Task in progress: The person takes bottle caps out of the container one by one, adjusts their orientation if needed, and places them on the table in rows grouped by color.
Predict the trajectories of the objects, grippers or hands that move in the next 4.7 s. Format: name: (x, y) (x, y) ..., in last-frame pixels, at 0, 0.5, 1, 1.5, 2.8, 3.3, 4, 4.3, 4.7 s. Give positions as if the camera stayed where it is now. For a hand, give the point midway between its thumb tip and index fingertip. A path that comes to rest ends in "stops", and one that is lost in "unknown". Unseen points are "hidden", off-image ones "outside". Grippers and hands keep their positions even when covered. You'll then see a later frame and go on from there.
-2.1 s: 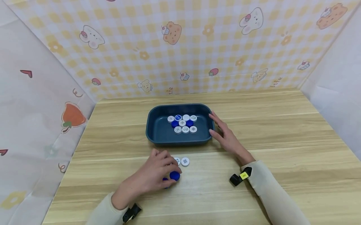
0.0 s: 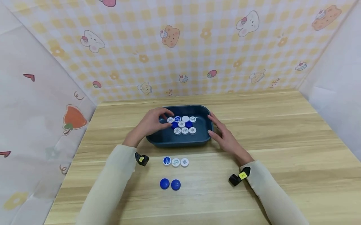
white bottle cap with QR code: (170, 120) (170, 120) (170, 121) (170, 122) (176, 122) (183, 125) (196, 141) (198, 153) (197, 162)
left hand: (170, 121) (169, 122) (171, 121) (169, 121) (175, 122) (183, 125) (197, 143) (200, 155) (198, 163)

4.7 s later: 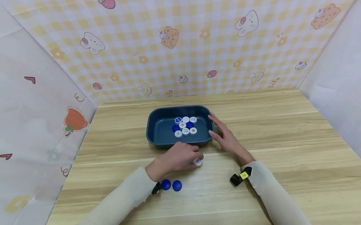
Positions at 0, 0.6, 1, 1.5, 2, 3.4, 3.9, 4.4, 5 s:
blue bottle cap: (175, 128) (175, 128) (175, 128) (175, 128) (175, 128) (175, 128) (176, 128) (178, 129) (184, 150)
left hand: (199, 163) (198, 165) (198, 165) (184, 128) (175, 125) (176, 129) (176, 129) (178, 130) (185, 154)

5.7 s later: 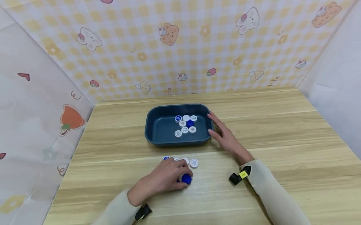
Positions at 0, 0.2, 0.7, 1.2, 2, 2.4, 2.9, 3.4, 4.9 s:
blue bottle cap: (186, 179) (186, 182) (185, 186) stops
white bottle cap with gray print: (178, 133) (178, 133) (178, 133) (178, 133) (178, 133) (178, 133) (178, 133) (179, 134) (205, 150)
left hand: (188, 183) (189, 186) (188, 190) (188, 191) (188, 156) (181, 128) (178, 133) (179, 136) (206, 153)

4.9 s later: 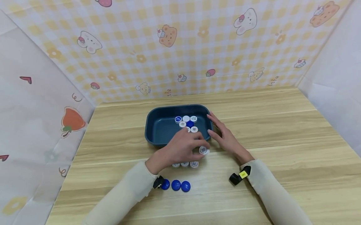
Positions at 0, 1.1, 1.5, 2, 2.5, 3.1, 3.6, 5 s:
white bottle cap with gray print: (204, 150) (205, 166) stops
left hand: (205, 153) (206, 169) (207, 168) (202, 141) (180, 118) (176, 120) (176, 122) (177, 119)

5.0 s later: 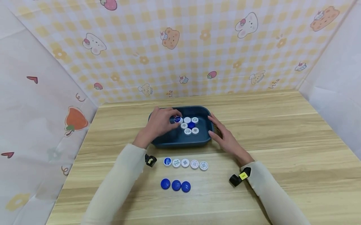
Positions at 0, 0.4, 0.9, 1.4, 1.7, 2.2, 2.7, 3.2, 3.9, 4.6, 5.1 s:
white bottle cap with blue label: (178, 120) (183, 124) (195, 137) (212, 162) (216, 166) stops
white bottle cap with QR code: (184, 126) (184, 126) (184, 126) (184, 126) (184, 126) (184, 126) (184, 126) (184, 126) (184, 125) (180, 125) (171, 136)
left hand: (179, 120) (184, 125) (196, 138) (214, 164) (217, 169) (217, 171) (214, 159) (186, 123) (184, 126) (181, 125) (171, 138)

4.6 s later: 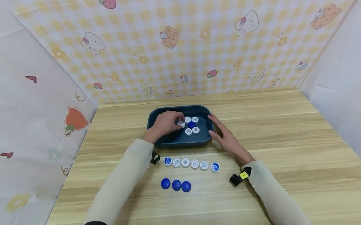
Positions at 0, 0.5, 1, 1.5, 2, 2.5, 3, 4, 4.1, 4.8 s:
white bottle cap with QR code: (180, 124) (171, 136) (168, 162) (168, 170) stops
left hand: (181, 124) (171, 137) (168, 165) (169, 173) (168, 174) (170, 171) (184, 133) (194, 133) (194, 133) (190, 131)

